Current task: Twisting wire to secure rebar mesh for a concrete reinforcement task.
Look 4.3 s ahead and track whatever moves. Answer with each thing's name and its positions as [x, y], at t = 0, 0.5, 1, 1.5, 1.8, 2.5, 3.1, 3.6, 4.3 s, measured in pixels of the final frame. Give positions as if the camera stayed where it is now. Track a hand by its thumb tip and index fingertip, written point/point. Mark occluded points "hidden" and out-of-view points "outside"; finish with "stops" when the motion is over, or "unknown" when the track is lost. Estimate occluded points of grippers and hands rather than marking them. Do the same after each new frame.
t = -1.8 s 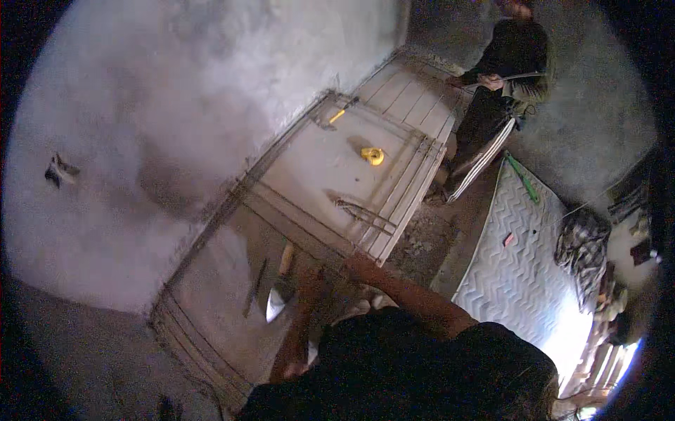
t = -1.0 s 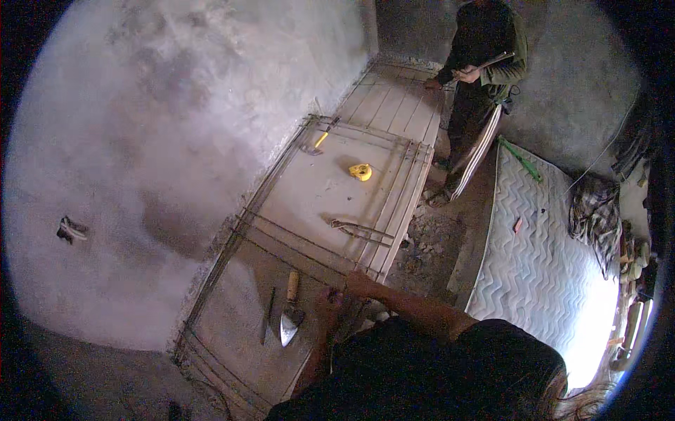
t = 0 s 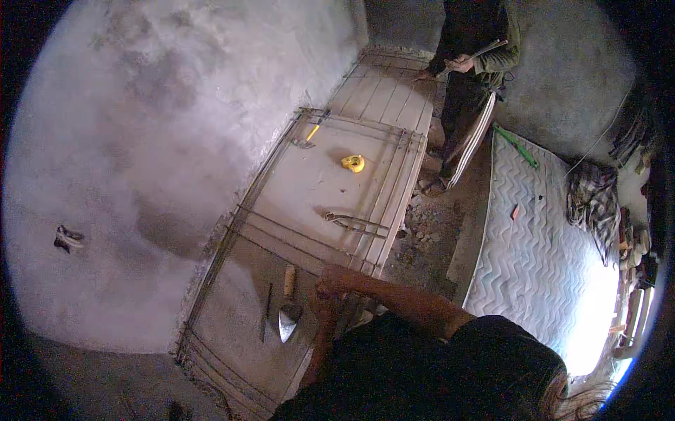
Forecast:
left hand: [341, 292]/[332, 286] [338, 288]/[330, 280] [333, 283]/[327, 278] [332, 288]/[328, 281] [341, 300]/[336, 291] [354, 281]/[353, 275] [348, 285]/[346, 283] [342, 277]/[344, 277] [347, 278]/[347, 277]
right hand: [326, 293]/[323, 292] [332, 283]/[334, 279] [342, 289]/[336, 283] [338, 284]/[345, 280] [331, 285]/[337, 287] [347, 280]/[345, 275] [356, 282]/[361, 279] [353, 276]/[346, 269] [353, 276]/[355, 274]

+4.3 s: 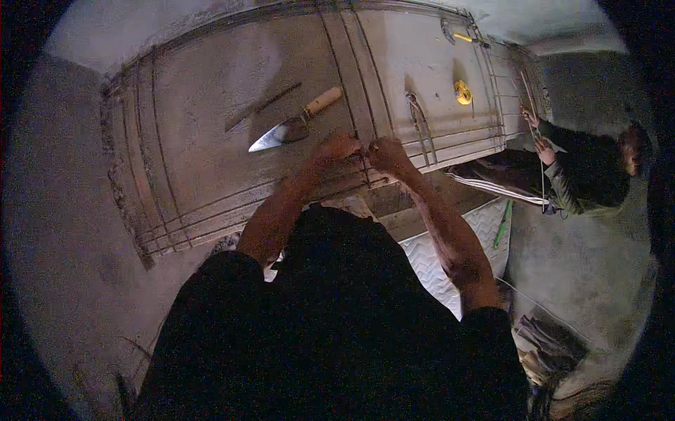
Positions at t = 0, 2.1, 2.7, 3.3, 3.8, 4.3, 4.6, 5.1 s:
long metal pincers: [422, 127] [393, 157] [388, 165] [392, 156] [385, 169] [390, 171] [404, 169] [414, 167]
left hand: [357, 148]/[353, 146] [374, 141]/[370, 144] [372, 143]/[367, 144] [372, 141]/[367, 146] [373, 143]/[368, 147] [366, 176]/[363, 161] [405, 179]/[416, 142] [417, 178]/[414, 155]
right hand: [370, 156]/[371, 155] [430, 156]/[402, 143] [415, 174]/[415, 173] [425, 154]/[418, 137] [404, 195]/[417, 191] [405, 202]/[416, 192] [418, 187]/[426, 182] [427, 176]/[438, 167]

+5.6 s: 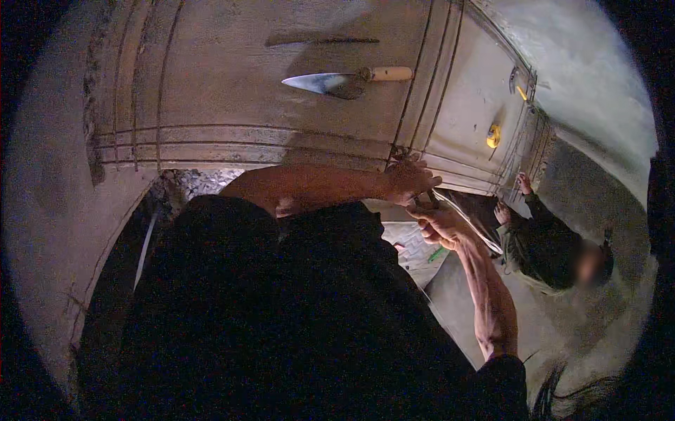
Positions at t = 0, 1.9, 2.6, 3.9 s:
long metal pincers: [424, 192] [419, 176] [430, 189] [422, 214]
left hand: [416, 211]/[434, 180] [423, 187]/[442, 155] [429, 195]/[454, 168] [428, 214]/[438, 198]
right hand: [410, 211]/[421, 213] [446, 166]/[436, 202] [450, 189]/[445, 214] [412, 237]/[387, 231]

